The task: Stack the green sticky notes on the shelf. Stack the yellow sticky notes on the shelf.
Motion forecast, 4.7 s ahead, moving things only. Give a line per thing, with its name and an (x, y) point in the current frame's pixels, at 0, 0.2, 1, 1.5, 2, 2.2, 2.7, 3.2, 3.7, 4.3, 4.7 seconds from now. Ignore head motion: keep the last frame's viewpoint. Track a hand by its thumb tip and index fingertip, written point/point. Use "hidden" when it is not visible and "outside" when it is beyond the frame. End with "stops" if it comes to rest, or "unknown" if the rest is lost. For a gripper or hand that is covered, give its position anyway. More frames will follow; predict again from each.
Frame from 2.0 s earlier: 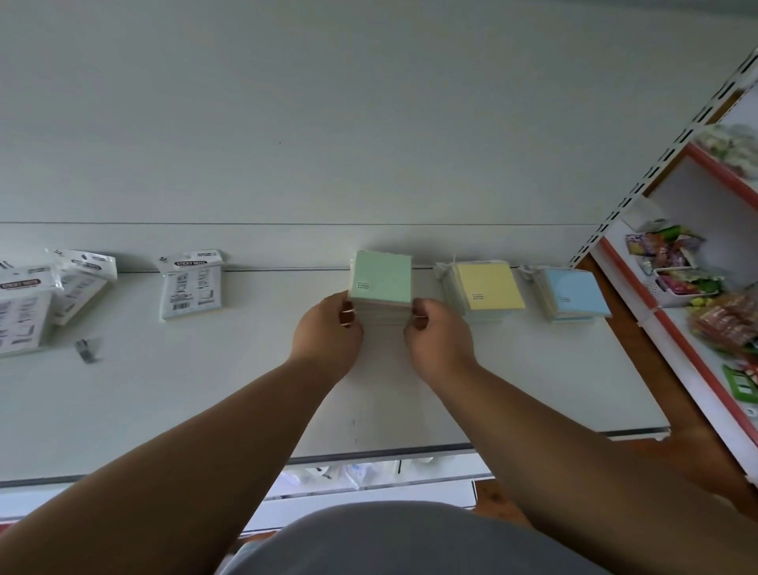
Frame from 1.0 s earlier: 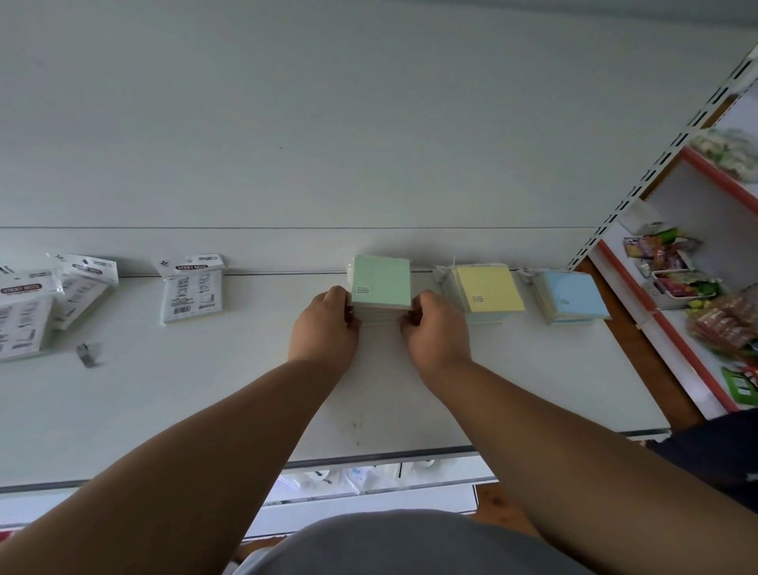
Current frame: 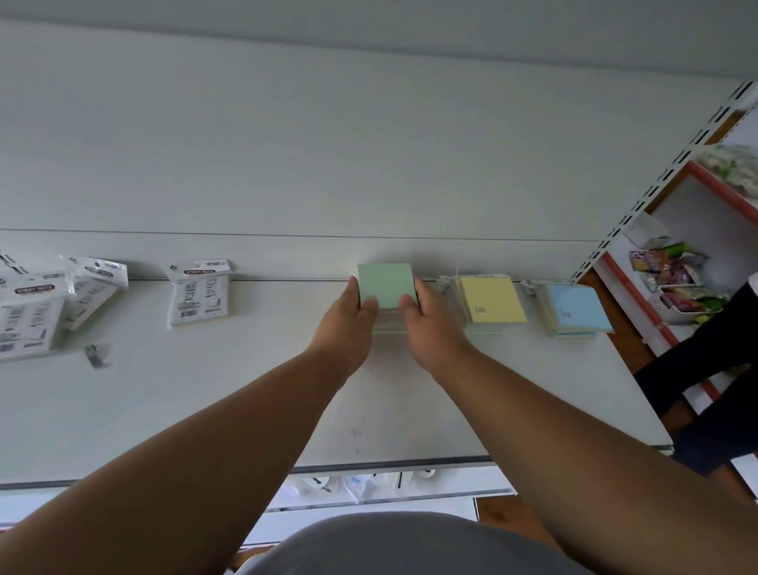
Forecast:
yellow sticky note pack: (199, 296) (199, 296) (181, 296) (166, 315) (463, 333) (506, 317) (492, 293) (491, 291) (489, 292) stops
left hand: (369, 297)/(371, 281) (367, 293)/(362, 280) (100, 346)/(117, 312) (137, 325)/(147, 327) (415, 328)/(405, 300) (479, 325)/(467, 285) (473, 293)/(462, 272) (486, 324)/(467, 289) (469, 334)/(461, 308) (480, 297)/(455, 287) (478, 290)/(456, 272)
right hand: (403, 293)/(398, 295) (407, 292)/(406, 298) (150, 327)/(184, 297) (211, 323)/(192, 326) (479, 336)/(479, 345) (538, 314)/(533, 331) (525, 290)/(524, 312) (509, 313)/(501, 299) (531, 311)/(511, 309) (529, 291)/(506, 293) (519, 279)/(507, 272)

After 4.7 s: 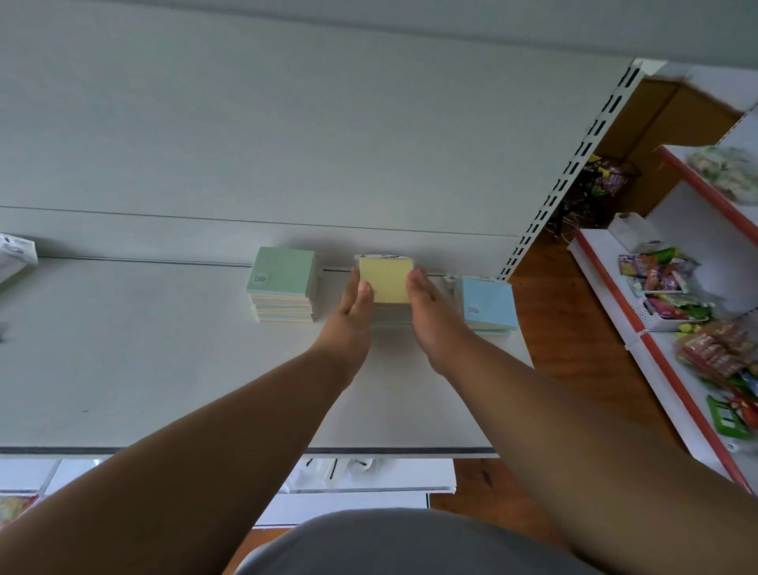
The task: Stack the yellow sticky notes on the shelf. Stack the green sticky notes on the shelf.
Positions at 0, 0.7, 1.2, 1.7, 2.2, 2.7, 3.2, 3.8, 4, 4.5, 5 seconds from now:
green sticky note pack: outside outside outside outside outside outside outside outside (92, 343) (272, 300) (276, 269)
left hand: (365, 279)/(357, 261) (359, 327)/(359, 269) (382, 313)/(359, 265) (359, 319)/(344, 273) (127, 368)/(143, 330) outside outside outside (23, 371)/(22, 374) (225, 314)/(233, 301) (254, 272)/(245, 268)
right hand: (413, 270)/(416, 263) (407, 321)/(402, 295) (403, 278)/(416, 264) (406, 280)/(425, 252) (152, 311)/(189, 260) outside outside outside (85, 364)/(102, 351) (282, 327)/(290, 305) (294, 279)/(295, 286)

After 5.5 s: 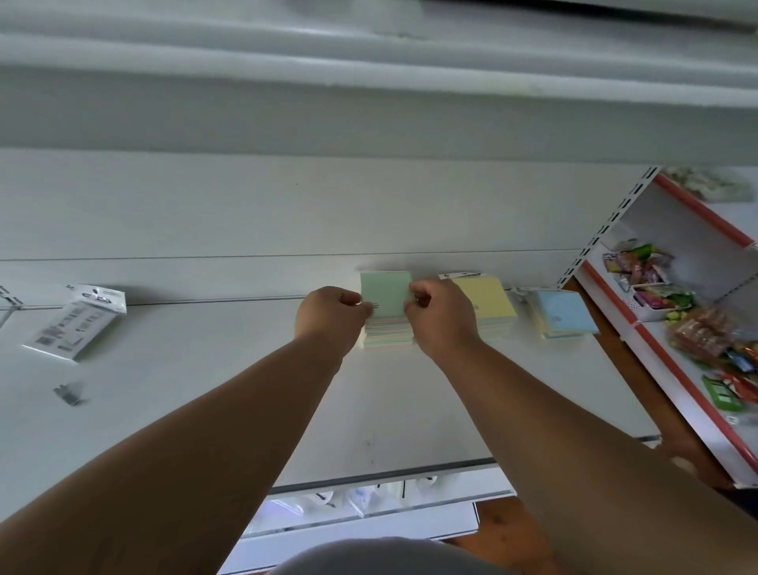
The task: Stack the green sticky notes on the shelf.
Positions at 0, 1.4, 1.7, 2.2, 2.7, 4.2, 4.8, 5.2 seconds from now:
green sticky note pack: (386, 293) (352, 300) (352, 300) (352, 300) (352, 300) hidden hidden hidden
green sticky note pack: (75, 325) (75, 325) (75, 325) (76, 323) (76, 325) (395, 286) (388, 291) (389, 290)
left hand: (370, 304)/(361, 301) (15, 404)/(31, 378) outside/(14, 376) (33, 340)/(20, 344) (51, 362)/(50, 330) (377, 296)/(359, 262) (370, 296)/(356, 276) (368, 301)/(359, 279)
right hand: (411, 302)/(416, 301) (57, 368)/(61, 348) (56, 393)/(71, 381) (68, 376)/(79, 375) (60, 320)/(79, 340) (424, 289)/(423, 271) (417, 292)/(413, 287) (419, 291)/(420, 293)

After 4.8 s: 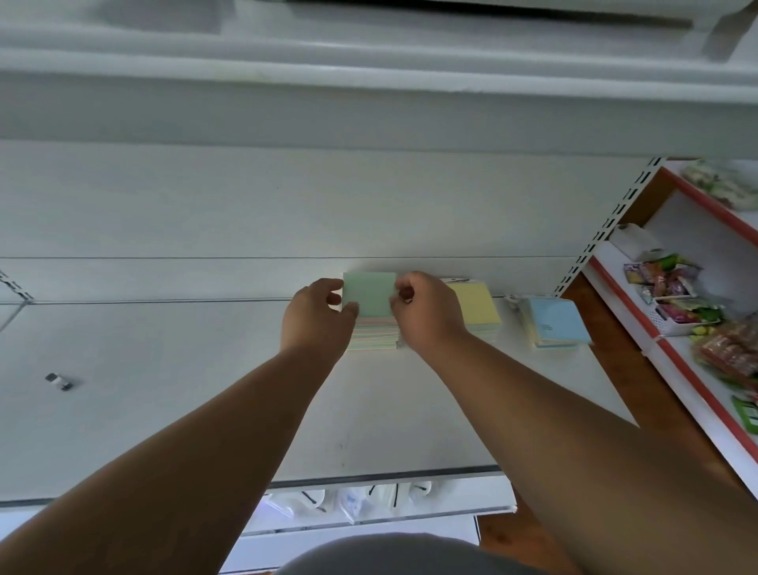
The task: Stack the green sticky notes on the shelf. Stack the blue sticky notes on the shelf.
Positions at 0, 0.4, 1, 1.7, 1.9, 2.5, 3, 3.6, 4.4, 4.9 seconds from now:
left hand: (350, 299)/(339, 279) (347, 304)/(341, 282) (392, 399)/(398, 374) outside/(466, 543) outside outside (581, 532)/(575, 481) (554, 354)/(522, 327) (542, 344)/(528, 332) (541, 340)/(523, 324)
right hand: (398, 296)/(396, 291) (399, 295)/(402, 298) (459, 358)/(455, 341) outside/(572, 523) outside outside (694, 495)/(682, 473) (580, 343)/(579, 326) (576, 343)/(580, 321) (572, 342)/(577, 320)

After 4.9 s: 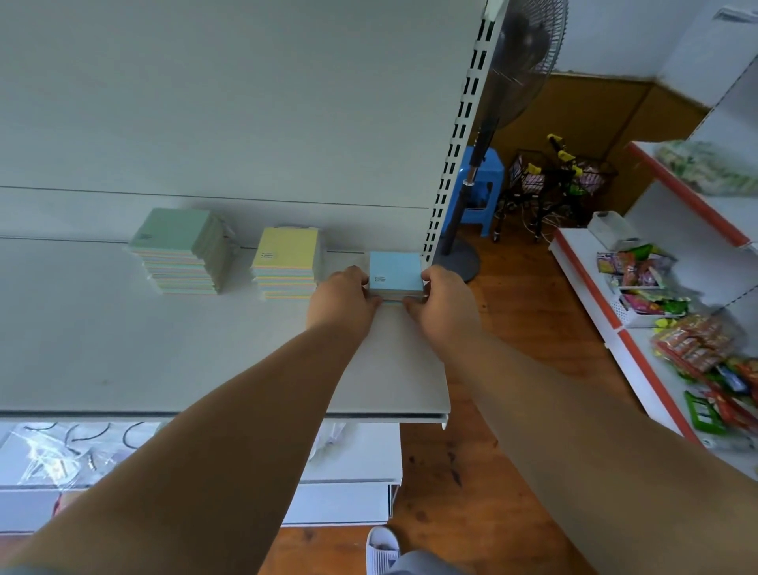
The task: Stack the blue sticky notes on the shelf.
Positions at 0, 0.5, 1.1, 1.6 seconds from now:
left hand: (373, 294)/(363, 277) (373, 294)/(364, 292) stops

